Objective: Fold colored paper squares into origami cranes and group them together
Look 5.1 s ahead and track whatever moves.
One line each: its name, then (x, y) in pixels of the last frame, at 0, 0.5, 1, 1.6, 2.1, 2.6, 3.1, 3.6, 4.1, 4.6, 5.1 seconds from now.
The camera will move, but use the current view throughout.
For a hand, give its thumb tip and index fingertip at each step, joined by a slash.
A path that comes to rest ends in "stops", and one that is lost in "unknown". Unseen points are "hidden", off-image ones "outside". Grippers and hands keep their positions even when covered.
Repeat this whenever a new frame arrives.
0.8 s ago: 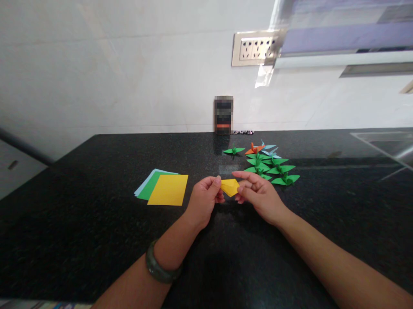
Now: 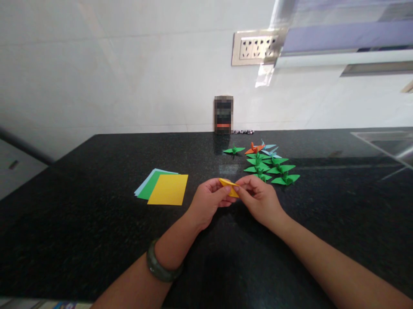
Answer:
left hand: (234, 188)/(233, 187) (235, 189)/(230, 183) (236, 190)/(236, 185) (237, 197)/(240, 186) (230, 186)/(233, 185) (234, 184)/(238, 189) (230, 181)/(236, 181) (230, 183)/(237, 181) (237, 189)/(238, 189) (229, 182)/(230, 187) (230, 184)/(230, 190)
right hand: (235, 188)/(236, 188) (239, 179)/(241, 189) (241, 183)/(233, 175) (238, 186)/(236, 185) (236, 195)/(230, 195) (234, 192)/(233, 195) (233, 196)/(235, 178) (234, 184)/(237, 188) (233, 188)/(235, 188) (237, 182)/(228, 183) (232, 185)/(230, 193)

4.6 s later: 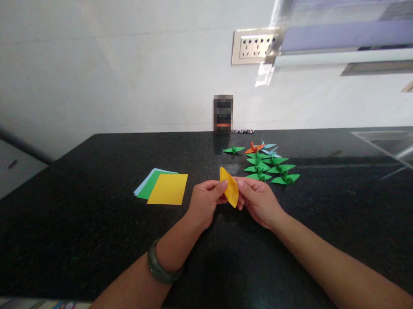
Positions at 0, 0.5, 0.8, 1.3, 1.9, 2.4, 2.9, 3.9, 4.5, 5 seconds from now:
partly folded yellow origami paper: (230, 187) (230, 189) (231, 190) (231, 196) (235, 200) (222, 191) (229, 198) (224, 191) (236, 189) (235, 188)
left hand: (229, 182)/(229, 187) (230, 183)/(230, 190) (234, 186)/(232, 188) (231, 184)/(233, 188) (235, 187)/(236, 192) (220, 180)/(220, 191) (227, 189)/(232, 191) (219, 180)/(220, 189) (234, 193)/(233, 191) (236, 194)/(233, 177)
right hand: (236, 182)/(227, 182) (231, 185)/(229, 193) (233, 185)/(233, 194) (232, 186)/(236, 200) (231, 192)/(234, 203) (225, 197)/(226, 199) (234, 197)/(232, 203) (226, 195)/(224, 207) (238, 180)/(239, 184) (234, 185)/(235, 186)

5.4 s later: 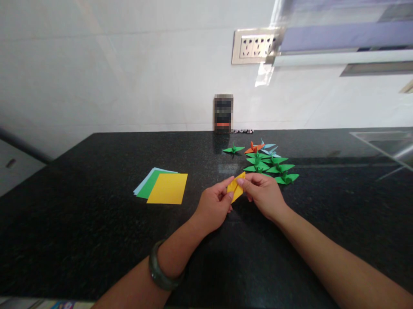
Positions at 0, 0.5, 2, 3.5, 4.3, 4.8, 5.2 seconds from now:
left hand: (233, 194)/(233, 178) (233, 195)/(233, 178) (240, 193)/(237, 190) (233, 189)/(231, 191) (233, 187)/(230, 193) (231, 186)/(229, 193) (230, 184)/(231, 193)
right hand: (237, 180)/(238, 186) (235, 184)/(234, 181) (233, 187)/(232, 186) (237, 179)/(240, 191) (234, 185)/(238, 191) (231, 192)/(232, 191) (238, 179)/(239, 194)

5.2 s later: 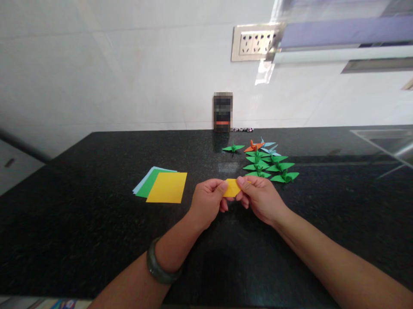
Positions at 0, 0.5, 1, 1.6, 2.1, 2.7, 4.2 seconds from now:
partly folded yellow origami paper: (232, 187) (226, 184) (228, 186) (231, 184) (231, 182) (231, 185) (222, 187)
left hand: (229, 182)/(230, 192) (225, 176)/(232, 182) (236, 189)/(238, 185) (241, 191)/(243, 188) (237, 191)/(243, 185) (239, 191)/(241, 188) (216, 174)/(227, 176)
right hand: (237, 178)/(238, 193) (231, 197)/(223, 191) (236, 187)/(231, 182) (241, 182)/(233, 177) (240, 182)/(238, 182) (235, 190)/(231, 189) (226, 205)/(221, 202)

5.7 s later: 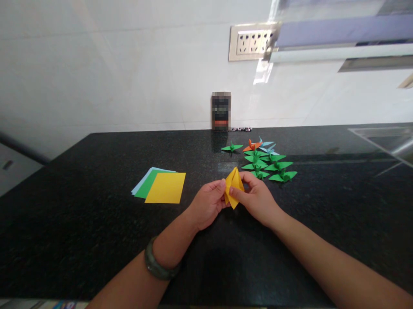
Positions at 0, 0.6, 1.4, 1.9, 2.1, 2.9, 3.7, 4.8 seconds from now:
partly folded yellow origami paper: (234, 187) (233, 190) (224, 183) (228, 186) (228, 186) (225, 184) (231, 188) (222, 182)
left hand: (228, 181)/(236, 186) (230, 182)/(236, 188) (219, 178)/(221, 184) (223, 184)/(224, 182) (224, 187)/(227, 181) (225, 184)/(226, 182) (226, 189)/(230, 182) (222, 183)/(224, 179)
right hand: (230, 188)/(230, 183) (226, 199)/(225, 180) (233, 177)/(232, 184) (227, 184)/(230, 187) (229, 187)/(230, 187) (231, 182)/(231, 183) (235, 187)/(234, 191) (235, 183)/(233, 184)

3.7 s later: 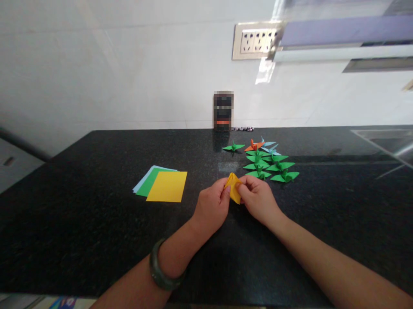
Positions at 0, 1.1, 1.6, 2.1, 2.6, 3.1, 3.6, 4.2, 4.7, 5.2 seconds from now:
partly folded yellow origami paper: (234, 188) (225, 181) (230, 187) (228, 185) (229, 189) (231, 195) (230, 197) (227, 190) (232, 184) (237, 185)
left hand: (228, 188)/(233, 181) (225, 182)/(226, 178) (229, 188)/(230, 189) (227, 183)/(229, 183) (228, 183)/(230, 186) (231, 185)/(234, 193) (231, 185)/(235, 194) (226, 180)/(221, 182) (229, 185)/(230, 186) (232, 186)/(239, 184)
right hand: (237, 186)/(236, 191) (237, 182)/(236, 184) (238, 186)/(239, 192) (234, 181)/(235, 184) (229, 187)/(233, 189) (228, 196)/(236, 195) (231, 190)/(237, 195) (232, 187)/(237, 190) (239, 185)/(235, 182) (241, 182)/(236, 180)

